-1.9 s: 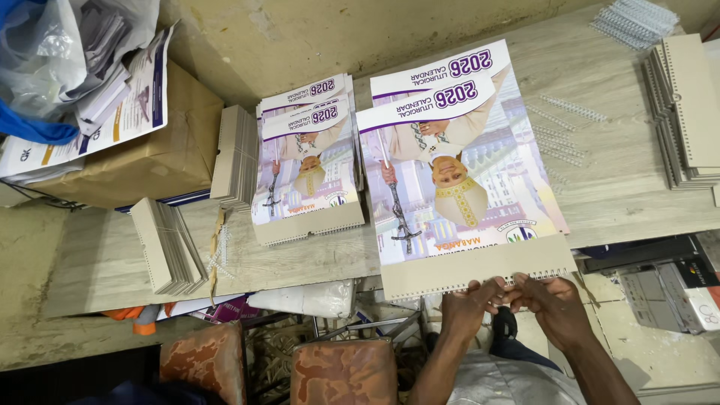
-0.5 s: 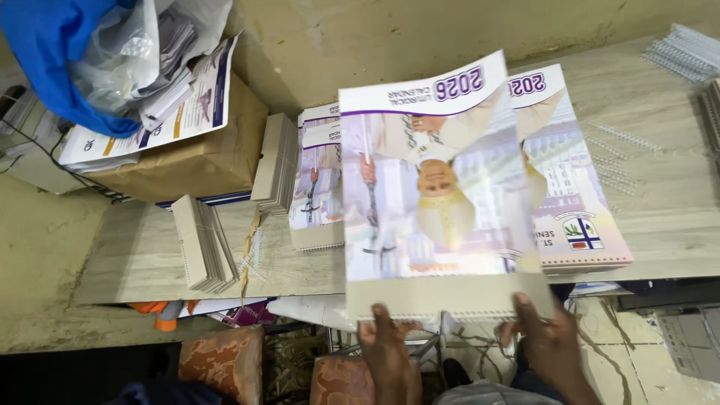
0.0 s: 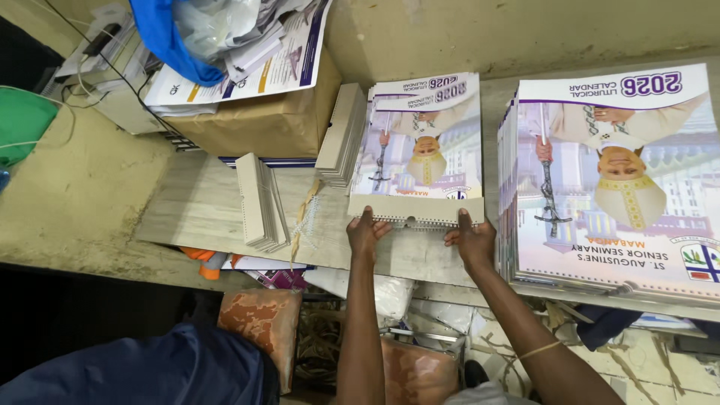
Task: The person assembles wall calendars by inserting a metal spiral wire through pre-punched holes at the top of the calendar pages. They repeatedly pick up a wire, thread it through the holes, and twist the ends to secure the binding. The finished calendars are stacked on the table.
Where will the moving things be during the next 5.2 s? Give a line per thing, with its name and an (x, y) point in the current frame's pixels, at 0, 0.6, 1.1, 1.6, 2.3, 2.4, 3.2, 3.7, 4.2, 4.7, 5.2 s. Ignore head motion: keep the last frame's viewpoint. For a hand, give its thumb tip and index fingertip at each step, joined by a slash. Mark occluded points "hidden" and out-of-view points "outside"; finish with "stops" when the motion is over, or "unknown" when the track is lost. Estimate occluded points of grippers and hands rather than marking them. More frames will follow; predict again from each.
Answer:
2026 wall calendar: (619, 180) (619, 180) (639, 170) (639, 162) (645, 164) (645, 172) (626, 220) (629, 223) (628, 221) (630, 219) (632, 211)
punched grey cardboard strip: outside outside outside outside outside outside outside outside outside outside (691, 289)
left hand: (368, 213)/(371, 224) (371, 229)/(376, 258) (654, 304)/(646, 267) (655, 293)/(634, 288) (660, 272)/(643, 269) (694, 307)/(656, 273) (529, 318)/(523, 314) (534, 318)/(533, 314) (530, 317)/(530, 318) (532, 315)/(534, 316) (545, 314)/(544, 322)
right hand: (464, 214)/(462, 222) (464, 293)/(454, 319) (693, 386)/(661, 383) (716, 387)/(674, 378) outside/(706, 207) outside/(710, 202) outside outside outside outside outside

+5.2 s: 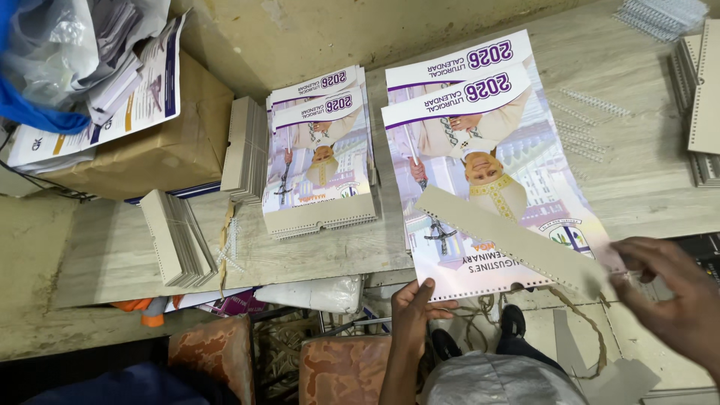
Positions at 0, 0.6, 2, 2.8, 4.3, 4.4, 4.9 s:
punched grey cardboard strip: (514, 243) (494, 245) (510, 270) (525, 266) (514, 281) (519, 275) (518, 266)
white spiral binding wire: hidden hidden (573, 122) (563, 145) (457, 299) (460, 295) (454, 296)
left hand: (435, 287)/(440, 293) (436, 291)/(443, 297) (418, 295)/(424, 292) (419, 296)/(428, 302) (435, 307)/(430, 295) (435, 301)/(422, 288) (453, 294)/(458, 311)
right hand: (617, 288)/(618, 250) (567, 307)/(564, 258) (602, 124)/(586, 118) (564, 123)/(553, 134) (494, 298)/(497, 308) (495, 292)/(500, 308) (596, 161)/(585, 169)

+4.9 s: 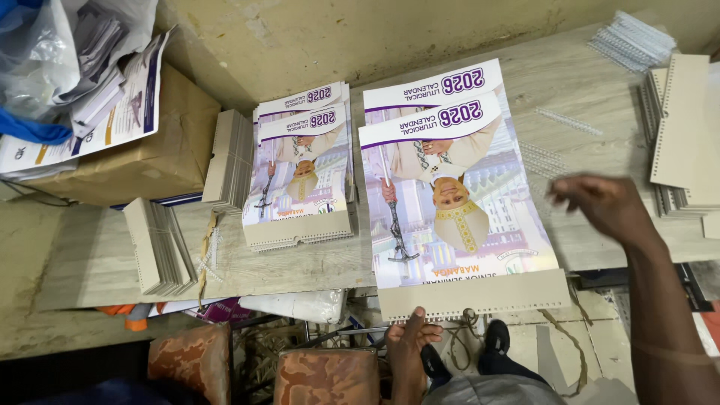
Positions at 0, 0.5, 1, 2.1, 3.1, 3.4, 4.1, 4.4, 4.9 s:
2026 wall calendar: (456, 202) (453, 206) (454, 198) (456, 202) (457, 202) (461, 201) (313, 205) (293, 199) (296, 182)
punched grey cardboard strip: (472, 296) (474, 301) (477, 293) (474, 288) (477, 292) (479, 292) (316, 276) (299, 255) (300, 237)
white spiral binding wire: (422, 316) (420, 322) (425, 320) (424, 319) (429, 321) (433, 318) (267, 304) (261, 276) hidden
white spiral binding wire: (542, 153) (543, 109) (519, 317) (527, 311) (532, 311) (532, 317) (347, 291) (322, 263) hidden
left hand: (421, 314)/(426, 331) (430, 319)/(427, 332) (476, 318)/(487, 321) (491, 323)/(486, 335) (499, 321)/(500, 326) (500, 320)/(499, 324) (259, 299)/(254, 291) (257, 273)/(261, 275) (364, 275)/(350, 265)
right hand: (561, 190)/(552, 197) (551, 117)/(548, 109) (521, 333)/(496, 324) (514, 310)/(512, 322) (557, 294)/(563, 308) (563, 290)/(552, 307) (346, 287)/(336, 314) (319, 261)/(312, 278) (336, 272)/(341, 271)

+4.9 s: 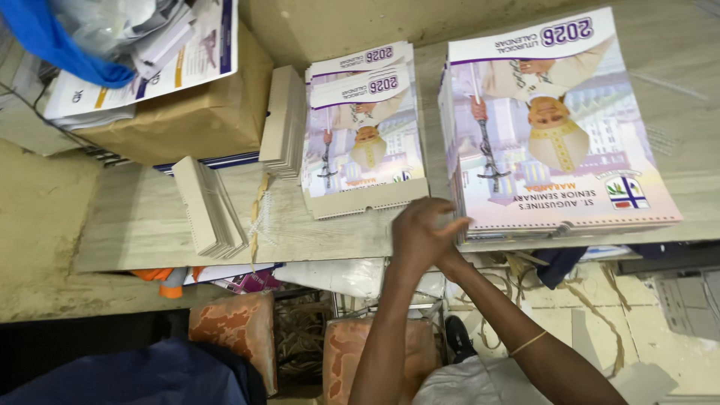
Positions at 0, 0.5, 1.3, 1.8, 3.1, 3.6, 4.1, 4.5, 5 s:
2026 wall calendar: (551, 121) (550, 116) (552, 119) (549, 104) (566, 169) (553, 160) (556, 159) (555, 160) (549, 161)
punched grey cardboard strip: hidden hidden hidden hidden outside (715, 180) (596, 260) (600, 257) (598, 251)
left hand: (472, 226)/(453, 216) (525, 221)/(525, 219) (527, 231)/(521, 224) (515, 202)/(516, 208) (520, 286)/(500, 274) (477, 279)/(479, 280) (477, 279)/(481, 282) (473, 282)/(476, 287) (473, 281)/(478, 276)
right hand: (416, 232)/(414, 233) (494, 302)/(484, 300) (545, 298)/(528, 289) (554, 286)/(539, 284) outside unknown

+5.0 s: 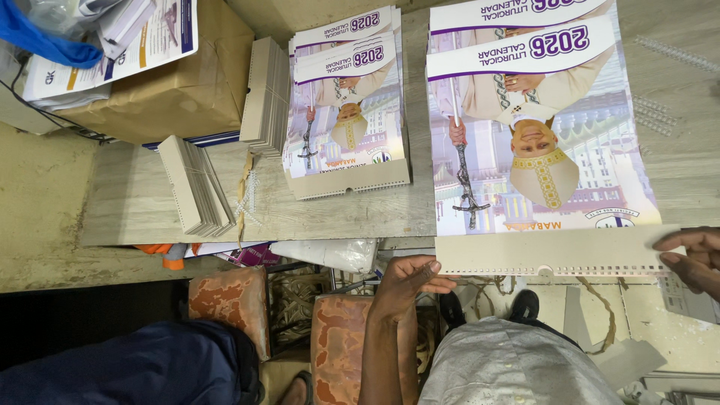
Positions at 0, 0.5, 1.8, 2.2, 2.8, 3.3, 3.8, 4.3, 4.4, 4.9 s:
2026 wall calendar: (538, 144) (531, 156) (535, 150) (532, 149) (534, 151) (537, 146) (528, 141) (522, 148) (522, 150) (533, 146)
punched grey cardboard strip: (557, 251) (543, 251) (555, 244) (552, 250) (555, 253) (558, 249) (539, 248) (530, 254) (527, 252) (544, 251)
white spiral binding wire: (655, 110) (643, 110) (478, 271) (478, 282) (489, 272) (489, 269) (478, 261) (468, 268) (465, 265) (476, 267)
white spiral binding wire: hidden hidden hidden hidden hidden hidden (657, 144) (629, 109) (674, 100) (597, 271)
left hand: (439, 272)/(448, 266) (434, 272)/(439, 267) (445, 272)/(452, 272) (461, 283)/(458, 272) (455, 281)/(458, 271) (457, 270)/(450, 258) (476, 267)/(472, 269) (461, 260)/(460, 272) (480, 261)/(468, 277) (536, 260)/(546, 281)
right hand: (668, 259)/(660, 255) (631, 93)/(632, 87) (484, 286)/(466, 274) (468, 306)/(468, 287) (521, 284)/(527, 289) (527, 266)/(527, 281) (688, 172)/(662, 185) (648, 122)/(653, 115) (686, 118)/(678, 102) (582, 288)/(564, 276)

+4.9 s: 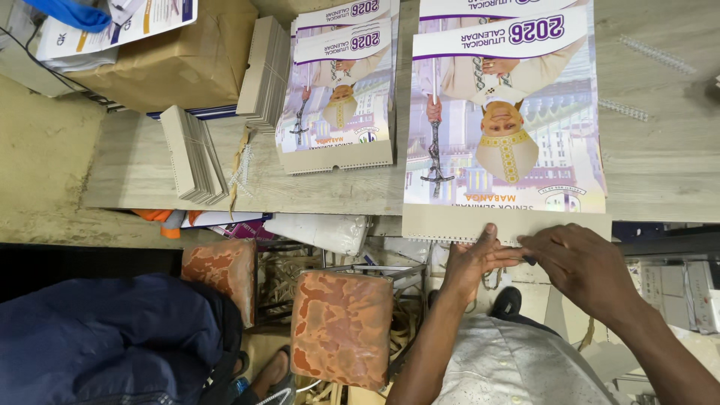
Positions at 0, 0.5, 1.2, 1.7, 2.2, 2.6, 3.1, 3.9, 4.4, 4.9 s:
2026 wall calendar: (503, 126) (499, 129) (503, 127) (501, 125) (498, 121) (498, 94) (502, 127) (325, 122) (315, 102) (322, 97)
2026 wall calendar: (495, 9) (495, 9) (495, 9) (495, 9) (495, 9) (495, 9) (495, 9) (495, 9) (495, 9) (513, 81)
punched grey cardboard strip: (506, 226) (507, 225) (502, 223) (498, 220) (496, 214) (499, 118) (515, 221) (338, 183) (326, 159) (329, 155)
white spiral binding wire: (446, 240) (447, 241) (446, 236) (443, 235) (441, 226) (452, 109) (450, 236) (297, 201) (293, 174) hidden
white spiral binding wire: (551, 245) (543, 247) (546, 244) (545, 239) (549, 233) (550, 124) (575, 240) (368, 195) (351, 168) hidden
left hand: (496, 233)/(508, 256) (506, 247)/(512, 257) (513, 247)/(513, 253) (515, 246)/(508, 258) (516, 249)/(514, 247) (502, 247)/(499, 256) (455, 233)/(457, 239) (306, 200)/(311, 214) (295, 167)/(301, 178) (453, 197)/(455, 172)
right hand: (537, 261)/(522, 248) (528, 264)/(516, 252) (571, 250)/(566, 256) (575, 242)/(586, 238) (537, 239)/(532, 235) (586, 134)/(591, 134) (541, 272)/(542, 290) (375, 194)/(364, 219) (355, 166)/(355, 174) (387, 249)/(388, 234)

